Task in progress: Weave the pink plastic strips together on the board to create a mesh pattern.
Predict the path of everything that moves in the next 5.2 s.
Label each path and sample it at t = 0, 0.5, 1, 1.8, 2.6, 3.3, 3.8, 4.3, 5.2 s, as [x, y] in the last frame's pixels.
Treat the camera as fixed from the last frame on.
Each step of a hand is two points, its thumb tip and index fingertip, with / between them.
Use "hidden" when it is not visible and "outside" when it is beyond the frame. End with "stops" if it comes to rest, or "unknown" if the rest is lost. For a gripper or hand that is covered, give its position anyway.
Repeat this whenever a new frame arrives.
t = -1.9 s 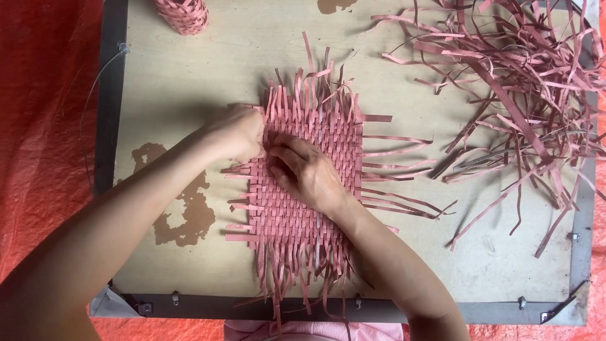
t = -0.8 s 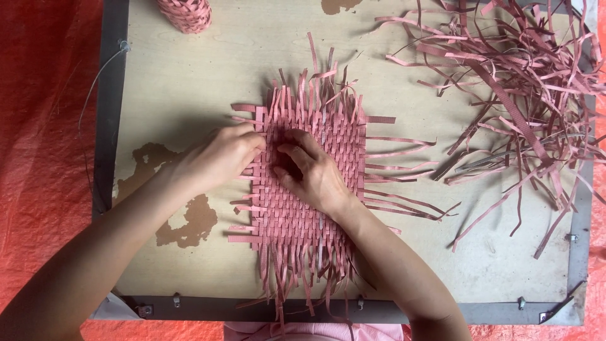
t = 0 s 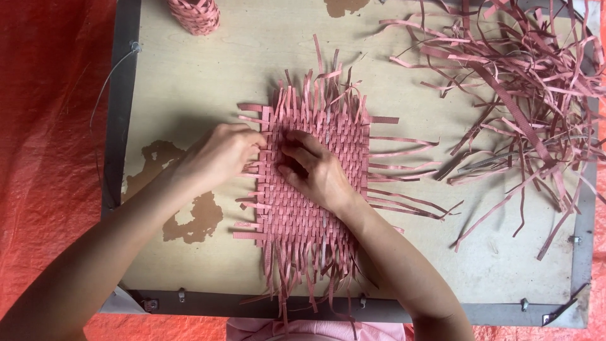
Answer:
left hand: [259, 153]/[263, 150] [257, 169]/[261, 166] [255, 154]/[254, 159] [260, 153]/[261, 153] [243, 134]/[247, 135] [236, 174]/[237, 169] [244, 171]/[241, 173] [250, 177]/[251, 174] [260, 170]/[263, 172]
right hand: [280, 167]/[280, 151] [281, 168]/[282, 152] [283, 168]/[286, 154] [285, 169]/[288, 153] [287, 162]/[284, 149] [273, 190]/[258, 167] [274, 197]/[263, 161] [276, 200]/[267, 171] [274, 204]/[269, 167]

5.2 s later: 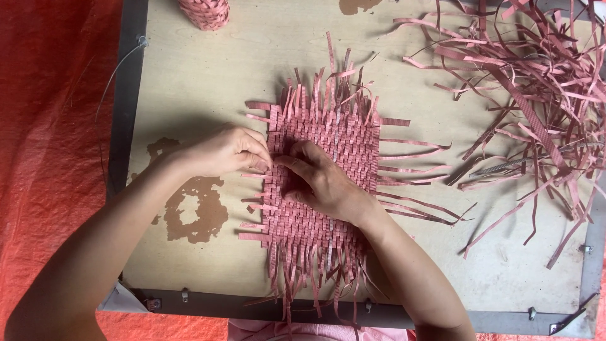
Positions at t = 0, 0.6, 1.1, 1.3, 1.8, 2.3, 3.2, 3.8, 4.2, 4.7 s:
left hand: [268, 164]/[271, 167] [254, 173]/[248, 173] [253, 168]/[256, 165] [253, 176]/[258, 171] [263, 172]/[261, 161] [269, 171]/[259, 174] [261, 175]/[254, 178] [262, 172]/[248, 177] [266, 172]/[255, 182] [261, 175]/[258, 185]
right hand: [282, 199]/[277, 162] [279, 197]/[275, 162] [278, 197]/[275, 160] [279, 197]/[278, 159] [281, 198]/[279, 160] [278, 190]/[275, 168] [285, 174]/[283, 174] stops

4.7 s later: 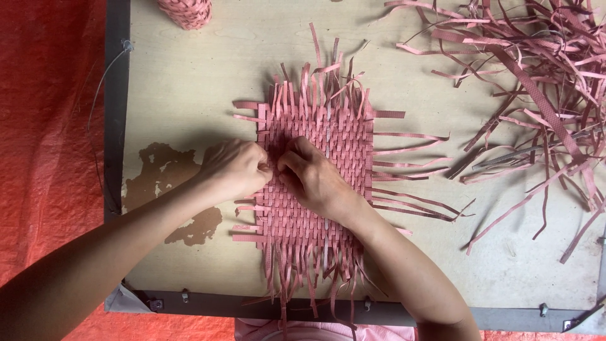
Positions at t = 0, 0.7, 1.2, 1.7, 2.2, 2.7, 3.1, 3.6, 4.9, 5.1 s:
pink woven strip mat: [314, 176] [315, 177] [315, 177] [316, 176] [314, 177] [316, 177] [317, 179] [316, 183] [323, 185] [323, 184]
left hand: [258, 174]/[256, 184] [260, 166]/[262, 171] [251, 169]/[254, 165] [259, 177]/[254, 179] [257, 174]/[253, 172] [258, 172]/[254, 173] [259, 171]/[256, 171] [264, 177]/[259, 175] [271, 173]/[264, 176] [271, 173]/[267, 178]
right hand: [283, 174]/[281, 172] [286, 175]/[283, 173] [286, 175]/[284, 172] [284, 174]/[278, 167] [284, 175]/[279, 167] [287, 173]/[282, 168] [281, 173]/[267, 171] [270, 171]/[244, 181] [290, 179]/[283, 170] [293, 179]/[295, 177]

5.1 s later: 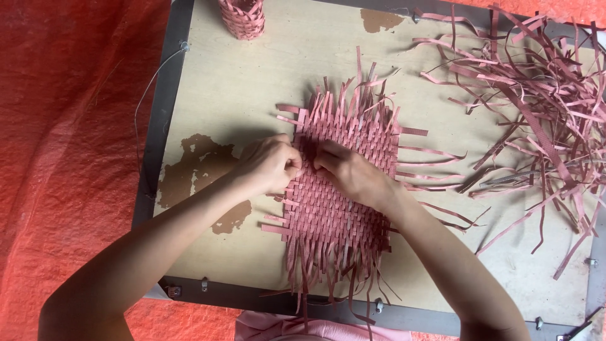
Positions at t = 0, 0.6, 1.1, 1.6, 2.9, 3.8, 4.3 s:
left hand: [294, 170]/[290, 174] [287, 172]/[283, 175] [283, 168]/[284, 166] [283, 163]/[279, 168] [289, 160]/[286, 161] [263, 167]/[274, 170] [276, 188]/[279, 177]
right hand: [317, 175]/[320, 173] [315, 172]/[315, 170] [316, 171]/[317, 169] [316, 170]/[317, 168] [319, 163]/[320, 159] [310, 164]/[313, 160] [312, 179]/[303, 171]

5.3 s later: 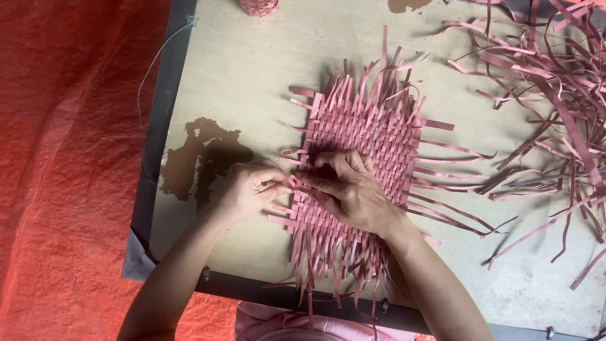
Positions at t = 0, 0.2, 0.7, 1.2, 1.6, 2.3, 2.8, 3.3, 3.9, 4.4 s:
pink woven strip mat: [355, 173] [355, 175] [353, 179] [351, 181] [350, 180] [339, 178] [339, 178] [342, 176] [349, 177] [357, 180]
left hand: [288, 189]/[287, 185] [291, 190]/[293, 192] [291, 193]/[284, 195] [289, 188]/[283, 194] [286, 189]/[277, 199] [273, 187]/[277, 181] [275, 184]/[281, 186] [283, 194]/[279, 191] [278, 197]/[293, 189] [299, 191]/[304, 195]
right hand: [317, 195]/[301, 180] [311, 197]/[301, 181] [312, 205]/[311, 196] [315, 196]/[310, 190] [315, 194]/[308, 189] [306, 195]/[298, 182] [306, 195]/[307, 186] [306, 197]/[302, 197] [317, 201]/[309, 201] [316, 198]/[312, 187]

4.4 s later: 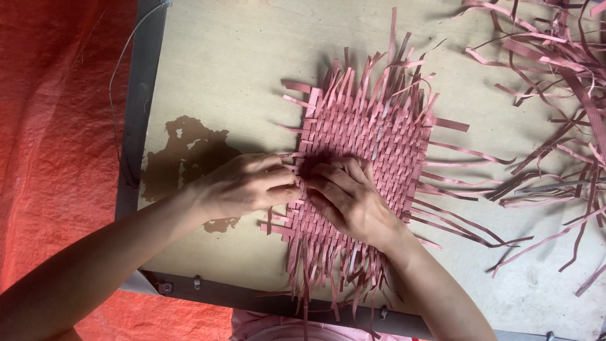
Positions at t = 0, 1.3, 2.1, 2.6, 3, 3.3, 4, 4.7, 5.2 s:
left hand: [295, 188]/[299, 193] [292, 184]/[297, 188] [296, 193]/[291, 192] [301, 189]/[291, 189] [283, 188]/[293, 185] [287, 180]/[297, 183] [265, 187]/[271, 173] [284, 193]/[284, 192] [263, 207]/[264, 202]
right hand: [313, 197]/[308, 185] [318, 200]/[314, 187] [318, 198]/[315, 190] [315, 198]/[320, 198] [316, 195]/[326, 197] [312, 192]/[320, 193] [307, 190]/[315, 186] [312, 192]/[314, 186] [312, 200]/[304, 201]

